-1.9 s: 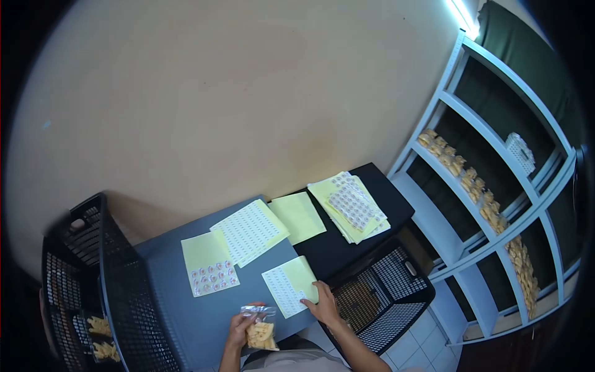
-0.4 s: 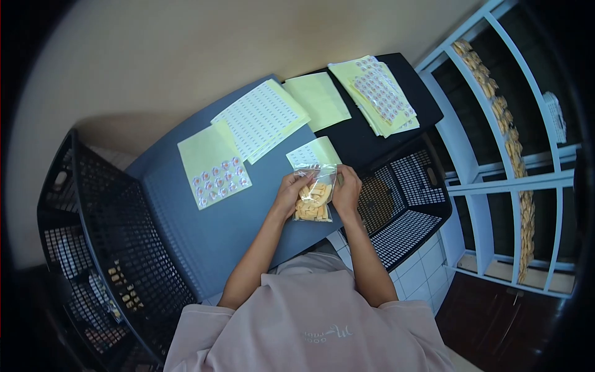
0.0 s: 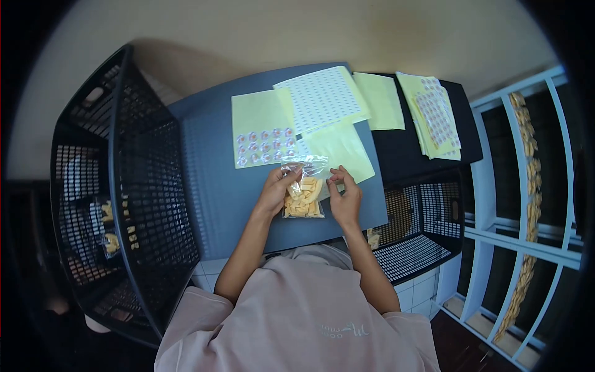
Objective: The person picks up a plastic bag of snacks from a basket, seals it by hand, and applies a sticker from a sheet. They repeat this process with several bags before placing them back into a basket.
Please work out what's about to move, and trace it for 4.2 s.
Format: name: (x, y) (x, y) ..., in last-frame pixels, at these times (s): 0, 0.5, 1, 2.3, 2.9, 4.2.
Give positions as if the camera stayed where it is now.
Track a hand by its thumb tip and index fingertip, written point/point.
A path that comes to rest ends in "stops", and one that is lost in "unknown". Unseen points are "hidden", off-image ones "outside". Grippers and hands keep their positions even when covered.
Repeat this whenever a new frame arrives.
clear zip bag of yellow snacks: (304, 190) (307, 187) (311, 187) (260, 243) (231, 211) (211, 171)
yellow sheet of round pink stickers: (264, 128) (264, 128) (264, 128) (264, 128) (256, 128) (232, 121)
left hand: (297, 169)/(304, 171) (298, 167)/(305, 161) (287, 172)/(310, 165) (235, 217)/(251, 219) (206, 175)/(224, 168) (175, 166)/(194, 158)
right hand: (331, 183)/(333, 176) (314, 176)/(319, 168) (298, 182)/(301, 178) (340, 243)/(344, 244) (256, 164)/(258, 160) (218, 187)/(236, 139)

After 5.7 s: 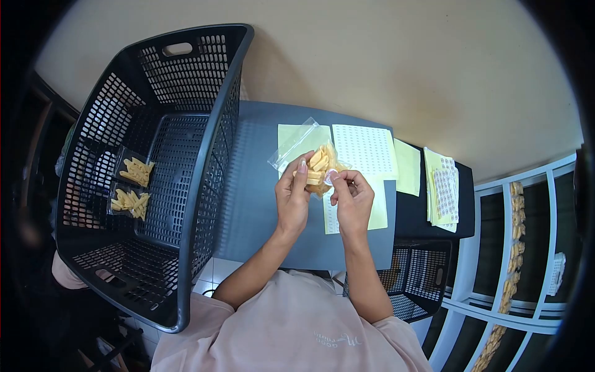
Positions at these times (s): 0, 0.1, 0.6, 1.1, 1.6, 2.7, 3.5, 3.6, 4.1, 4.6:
clear zip bag of yellow snacks: (311, 163) (313, 162) (309, 166) (315, 172) (329, 190) (409, 319) (367, 291) (368, 291) (374, 298) (368, 292)
round pink logo sticker: (331, 177) (333, 177) (321, 174) (321, 185) (330, 202) hidden hidden hidden hidden hidden
left hand: (301, 164)/(312, 154) (300, 164)/(311, 152) (294, 161)/(307, 152) (299, 163)/(313, 160) (314, 184)/(322, 182) (392, 316)/(401, 304) (314, 321)/(310, 315) (316, 321)/(311, 316) (316, 314)/(312, 310) (314, 321)/(310, 316)
right hand: (331, 174)/(334, 179) (334, 175)/(337, 180) (345, 174)/(360, 171) (329, 187)/(335, 175) (325, 200)/(332, 198) (406, 323)/(404, 319) (363, 289)/(363, 285) (365, 287)/(365, 283) (377, 297)/(376, 296) (364, 285)/(363, 283)

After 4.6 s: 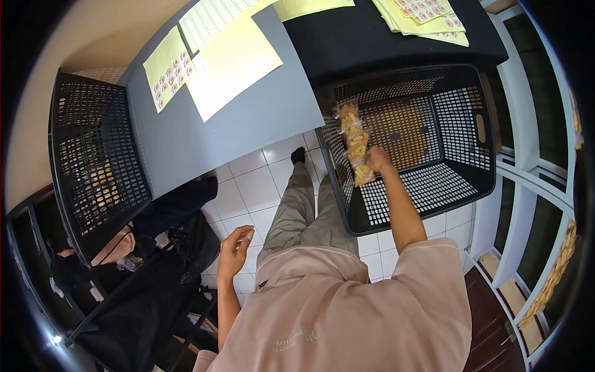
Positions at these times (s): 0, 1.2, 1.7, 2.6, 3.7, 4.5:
clear zip bag of yellow snacks: (364, 171) (357, 190) hidden hidden hidden hidden
clear zip bag of yellow snacks: (100, 175) (100, 175) (100, 175) (100, 175) (57, 223) (66, 278)
left hand: (251, 234)/(251, 229) (172, 276)/(177, 261) (86, 286)/(91, 285) (88, 270)/(84, 263) (87, 272)/(83, 268) (57, 281)/(56, 278)
right hand: (366, 162)/(366, 160) (390, 146)/(388, 159) (244, 174)/(248, 186) (73, 190)/(69, 177) (49, 221)/(46, 219) (54, 285)/(54, 281)

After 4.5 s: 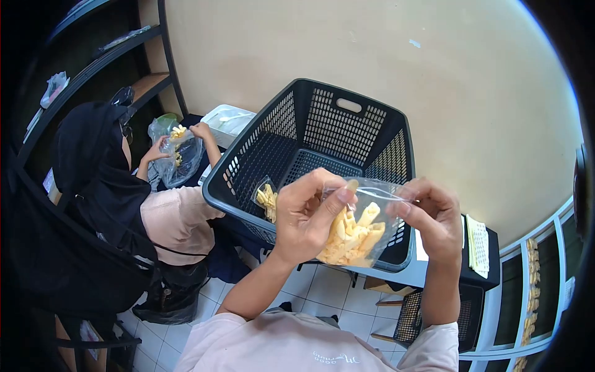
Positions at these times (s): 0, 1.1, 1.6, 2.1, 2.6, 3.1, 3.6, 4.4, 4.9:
clear zip bag of yellow snacks: (358, 226) (317, 296) (298, 312) (300, 305) (293, 307) (307, 302) (308, 310) (396, 332) (444, 277)
left hand: (346, 193)/(349, 192) (331, 281)/(319, 283) (305, 293)/(303, 293) (293, 278)/(287, 283) (295, 259)/(297, 279) (320, 295)/(314, 289) (317, 280)/(313, 284) (331, 308)/(327, 289) (371, 310)/(365, 307)
right hand: (399, 207)/(396, 203) (334, 287)/(333, 281) (311, 305)/(315, 301) (324, 308)/(327, 306) (339, 296)/(342, 291) (325, 294)/(322, 290) (322, 294)/(332, 292) (423, 309)/(420, 305) (463, 270)/(460, 269)

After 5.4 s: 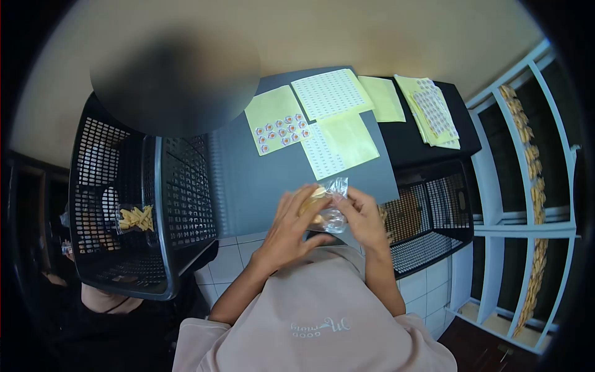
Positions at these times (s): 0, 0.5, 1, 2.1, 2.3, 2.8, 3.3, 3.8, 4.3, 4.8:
clear zip bag of yellow snacks: (324, 205) (278, 217) (272, 221) (276, 217) (270, 216) (259, 207) (266, 181) (278, 179) (267, 176) (269, 172)
yellow sheet of round pink stickers: (276, 120) (276, 120) (276, 120) (276, 122) (277, 125) (287, 129) (286, 121) stops
round pink logo sticker: hidden hidden hidden hidden hidden hidden hidden hidden (290, 168) (279, 173)
left hand: (325, 233)/(325, 199) (268, 206)/(275, 200) (260, 211)/(265, 206) (265, 207)/(270, 203) (252, 208)/(261, 202) (230, 204)/(244, 193) (249, 180)/(257, 165) (256, 180)/(271, 162) (235, 172)/(256, 153) (238, 174)/(260, 153)
right hand: (339, 194)/(332, 191) (299, 151)/(297, 149) (264, 151)/(265, 140) (308, 138)/(306, 138) (307, 139)/(305, 140) (311, 145)/(310, 147) (285, 153)/(283, 125) (295, 105)/(286, 101) (294, 163)/(292, 157) (277, 170)/(282, 141)

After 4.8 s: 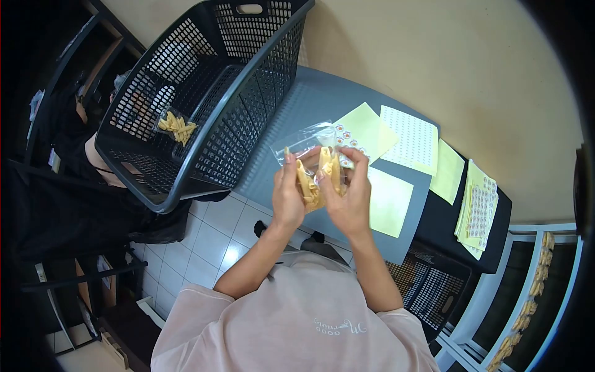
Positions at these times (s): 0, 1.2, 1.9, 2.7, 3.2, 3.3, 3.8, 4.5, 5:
clear zip bag of yellow snacks: (313, 170) (304, 201) (326, 198) (315, 203) (311, 214) (304, 218) (264, 290) outside outside
yellow sheet of small white labels: (383, 202) (383, 202) (412, 214) (401, 207) (376, 192) stops
round pink logo sticker: (321, 177) (299, 209) (323, 209) (314, 213) (311, 228) (305, 235) hidden hidden hidden
left hand: (288, 153)/(317, 149) (290, 173)/(305, 172) (316, 172)/(326, 176) (307, 178)/(315, 180) (300, 188)/(313, 191) (291, 191)/(309, 197) (255, 277)/(283, 276) outside outside
right hand: (322, 173)/(342, 152) (347, 202)/(349, 198) (414, 230)/(418, 229) (400, 224)/(404, 223) (374, 209)/(376, 208) (370, 214)/(373, 212) (269, 284)/(272, 281) outside outside

